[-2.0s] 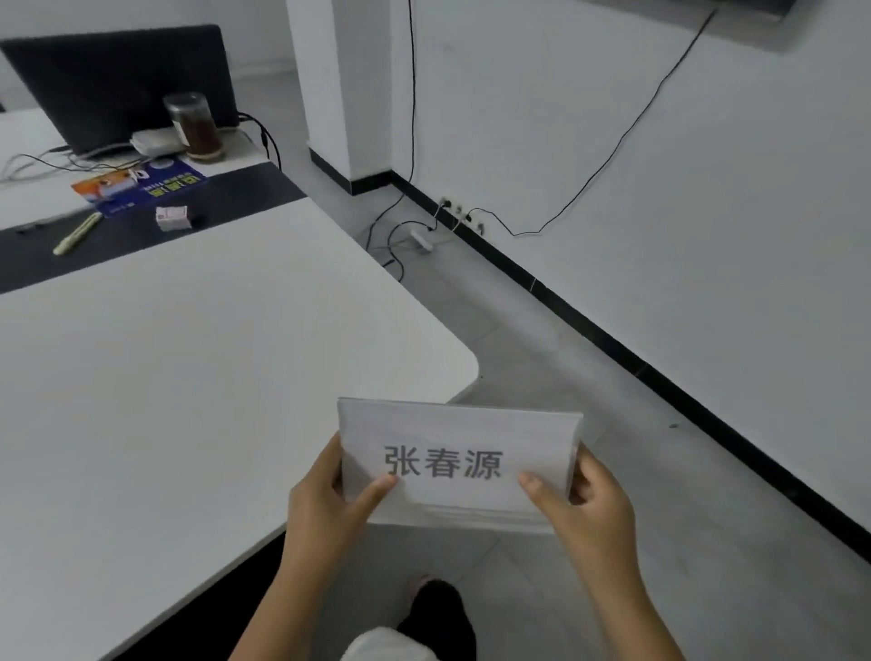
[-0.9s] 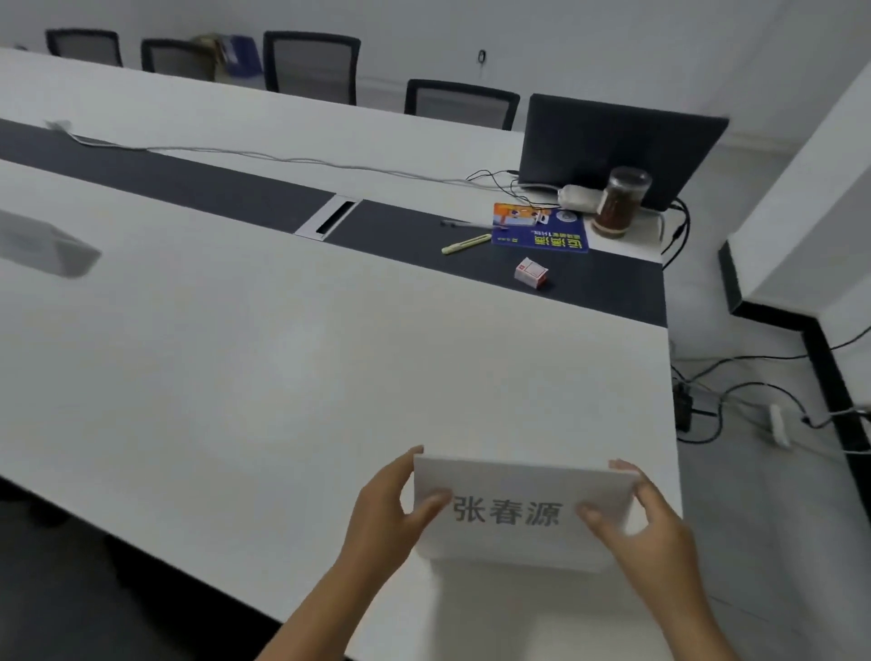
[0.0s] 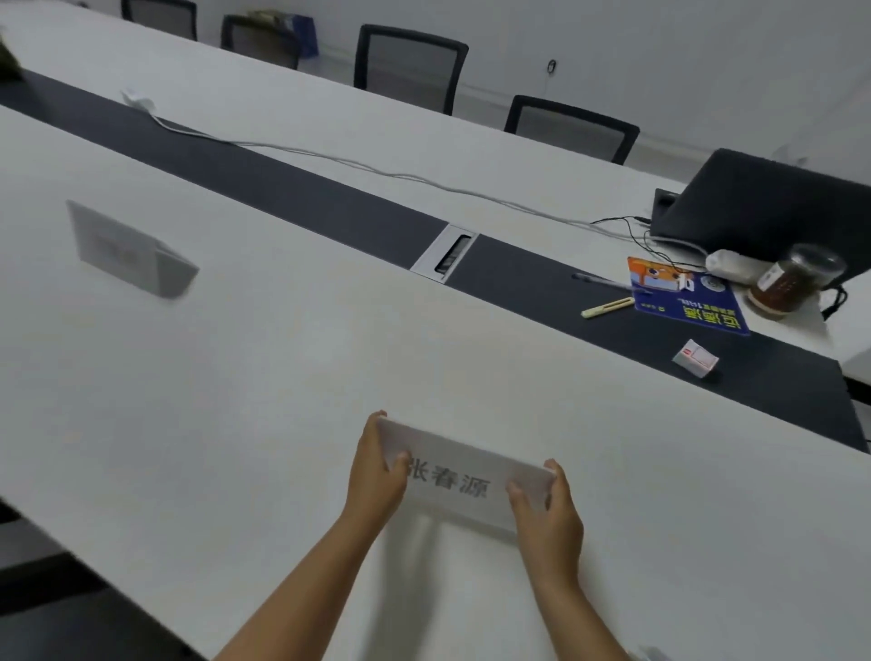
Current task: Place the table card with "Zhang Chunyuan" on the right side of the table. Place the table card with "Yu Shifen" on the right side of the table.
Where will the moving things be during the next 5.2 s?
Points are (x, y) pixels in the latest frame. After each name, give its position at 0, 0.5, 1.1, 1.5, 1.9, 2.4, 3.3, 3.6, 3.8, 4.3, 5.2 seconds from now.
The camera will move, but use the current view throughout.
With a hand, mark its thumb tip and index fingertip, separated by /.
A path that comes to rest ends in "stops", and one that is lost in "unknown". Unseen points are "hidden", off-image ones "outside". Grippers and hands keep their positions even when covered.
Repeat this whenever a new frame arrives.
Zhang Chunyuan (张春源) table card: (460, 476) (458, 453) (463, 419) (466, 421) (468, 415) (468, 413) (455, 401) stops
left hand: (409, 449)/(391, 414) (403, 439)/(379, 406) (406, 422)/(387, 388) (399, 417)/(394, 396) (399, 417)/(401, 408) (400, 411)/(401, 405) (514, 580)/(487, 549) outside outside outside outside
right hand: (510, 484)/(542, 457) (486, 481)/(514, 476) (511, 442)/(518, 464) (513, 455)/(517, 466) (522, 442)/(524, 447) (522, 447)/(519, 460) outside outside outside outside outside

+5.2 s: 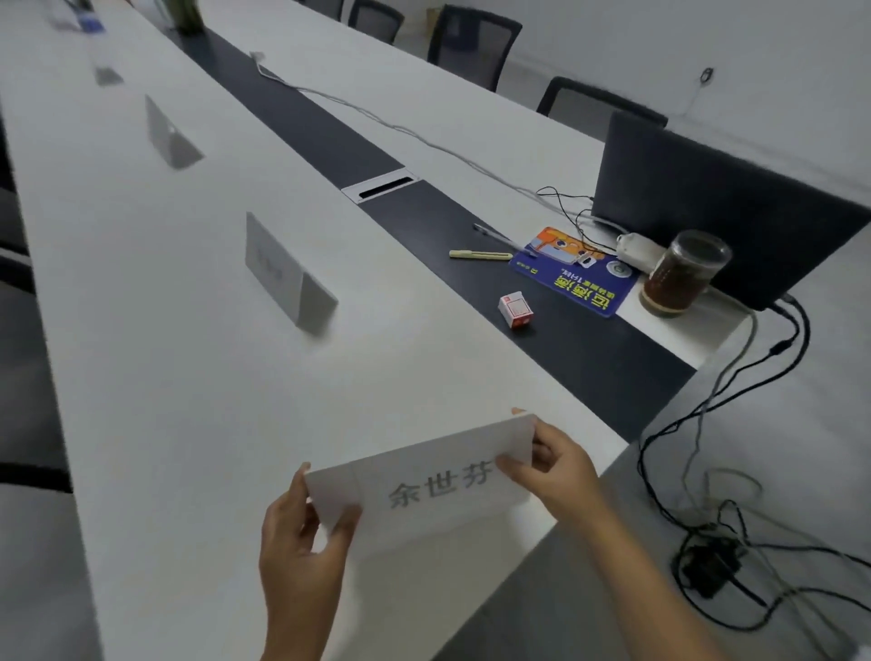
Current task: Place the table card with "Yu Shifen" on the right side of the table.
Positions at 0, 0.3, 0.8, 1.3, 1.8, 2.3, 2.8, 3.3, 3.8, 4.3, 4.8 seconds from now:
Yu Shifen (余世芬) table card: (425, 485) (444, 447) (437, 406) (600, 285) (545, 327) (491, 288) (508, 299) (510, 284) (508, 287) (508, 285) (521, 290)
small red and white box: (514, 309) (514, 309) (514, 309) (514, 309) (514, 309) (458, 267) stops
yellow utility knife: (480, 255) (480, 255) (480, 255) (480, 255) (480, 255) (486, 247) (493, 239) (487, 245) (481, 253) stops
left hand: (358, 506)/(319, 447) (393, 471)/(356, 420) (392, 406)/(353, 396) (607, 268)/(536, 285) (532, 325)/(495, 319) (473, 286)/(433, 285) (486, 292)/(451, 282) (484, 273)/(453, 265) (480, 276)/(451, 268) (470, 273)/(448, 273) (485, 281)/(462, 281)
right hand: (491, 455)/(506, 408) (500, 409)/(507, 365) (491, 350)/(477, 328) (650, 243)/(628, 220) (579, 285)/(568, 275) (520, 252)/(511, 247) (539, 272)/(529, 252) (538, 257)/(532, 243) (536, 261)/(530, 246) (537, 260)/(531, 246) (547, 261)/(541, 249)

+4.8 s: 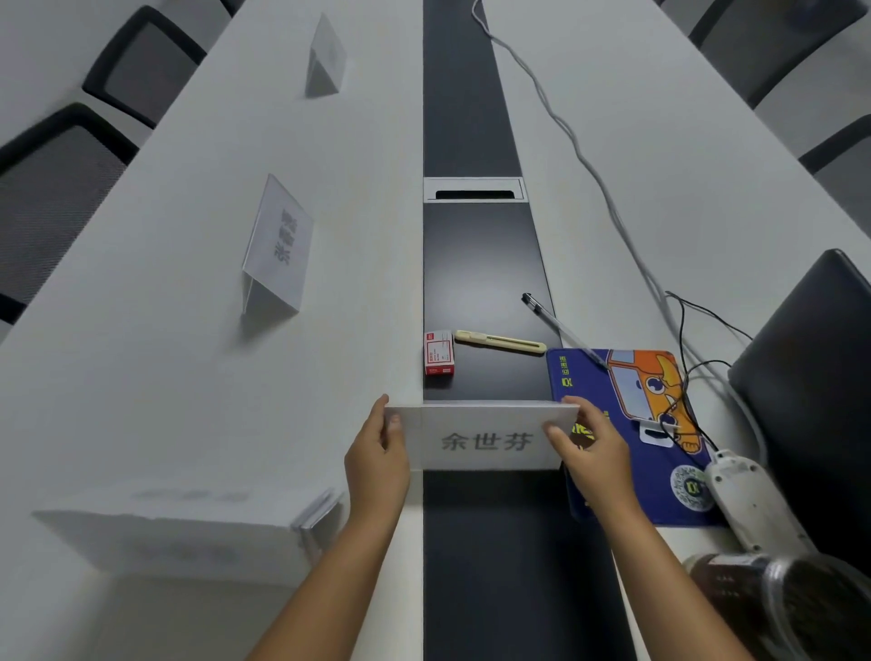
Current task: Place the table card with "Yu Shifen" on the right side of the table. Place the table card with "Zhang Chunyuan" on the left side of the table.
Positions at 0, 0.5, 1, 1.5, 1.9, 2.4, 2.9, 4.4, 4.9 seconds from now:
Yu Shifen (余世芬) table card: (480, 438) (482, 463) (473, 447) stops
Zhang Chunyuan (张春源) table card: (180, 540) (180, 540) (180, 540) (201, 542) outside outside hidden outside outside
left hand: (395, 410)/(383, 386) (396, 443)/(378, 412) (192, 560)/(164, 509) (131, 552)/(126, 513) outside outside outside outside outside
right hand: (547, 423)/(558, 396) (550, 452)/(562, 423) (423, 552)/(441, 500) (239, 564)/(307, 501) outside unknown

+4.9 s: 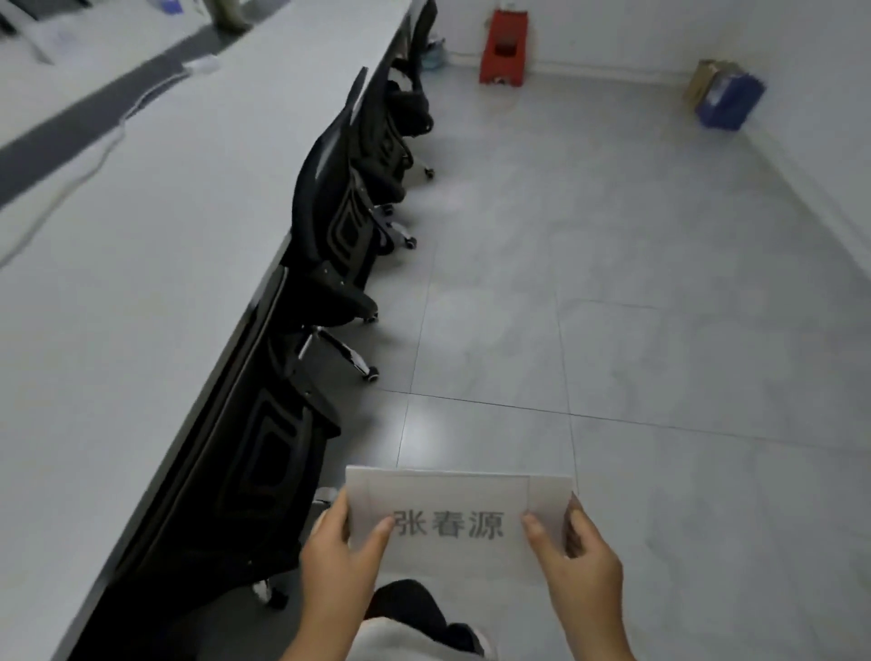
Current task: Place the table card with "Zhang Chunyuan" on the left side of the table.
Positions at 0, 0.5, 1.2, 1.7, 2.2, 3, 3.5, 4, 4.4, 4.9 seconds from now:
Zhang Chunyuan (张春源) table card: (457, 522) (410, 262) (211, 199) (203, 210) (170, 160) (48, 345) (46, 353) (48, 360) (41, 363) (24, 374)
left hand: (394, 530)/(375, 488) (368, 271)/(351, 253) (175, 219)/(130, 197) (174, 226)/(141, 226) (113, 170)/(87, 173) outside outside outside outside outside
right hand: (522, 527)/(547, 489) (448, 254)/(460, 236) (246, 174)/(229, 144) (213, 176)/(218, 165) (186, 134)/(176, 114) (61, 287)/(62, 278) (64, 286)/(57, 274) (67, 288)/(59, 278) (56, 290)/(48, 280) (32, 295)/(27, 281)

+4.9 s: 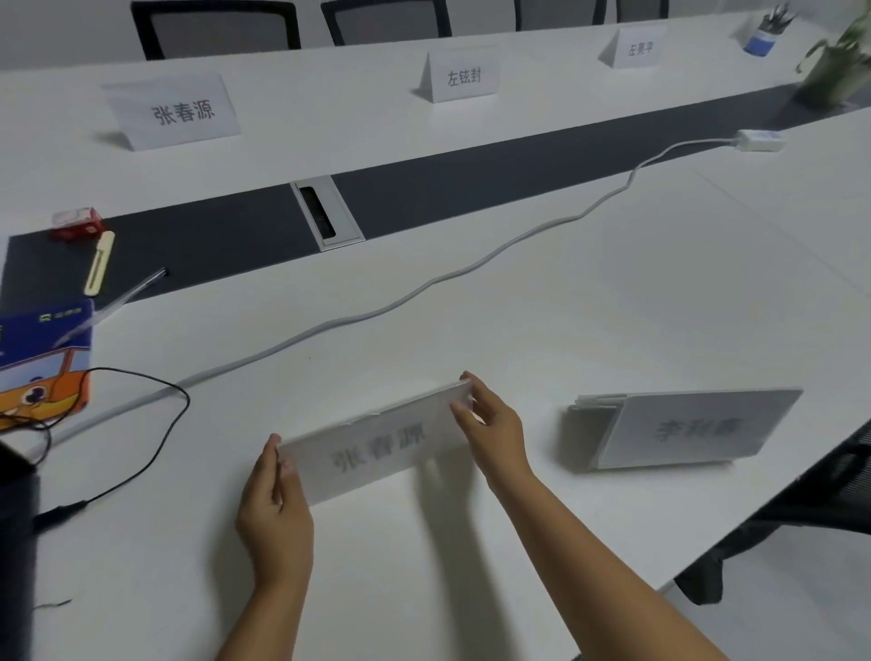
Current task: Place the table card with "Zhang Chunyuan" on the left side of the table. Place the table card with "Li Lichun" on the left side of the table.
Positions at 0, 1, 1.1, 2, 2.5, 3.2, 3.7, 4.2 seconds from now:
Li Lichun (李利春) table card: (694, 429) (694, 429) (694, 429) (672, 421) (787, 283) (716, 280) (722, 283) (725, 280)
left hand: (287, 466)/(279, 439) (298, 474)/(258, 449) (315, 482)/(282, 464) (623, 417)/(604, 389) (756, 280)/(713, 275) (683, 267)/(655, 259) (694, 266)/(674, 260) (700, 274)/(680, 268)
right hand: (453, 400)/(460, 368) (455, 399)/(470, 364) (475, 411)/(485, 374) (739, 378)/(734, 346) (851, 210)/(852, 184) (763, 254)/(763, 236) (769, 258)/(764, 244) (766, 247)/(765, 227)

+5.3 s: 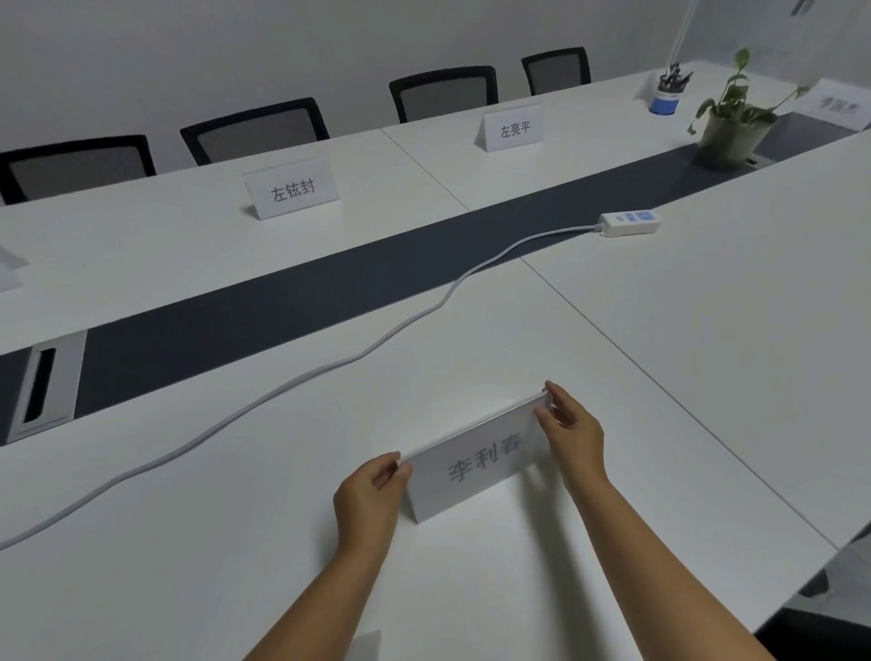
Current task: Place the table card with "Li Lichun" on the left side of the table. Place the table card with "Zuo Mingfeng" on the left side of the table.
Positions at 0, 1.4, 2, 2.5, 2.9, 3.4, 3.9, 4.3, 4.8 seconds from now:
Zuo Mingfeng (左铉封) table card: (366, 646) (357, 637) (745, 506) outside outside outside (818, 353) (826, 355) (744, 318)
left hand: (404, 464)/(397, 450) outside outside outside outside outside outside outside outside
right hand: (538, 408)/(543, 379) outside/(402, 588) unknown

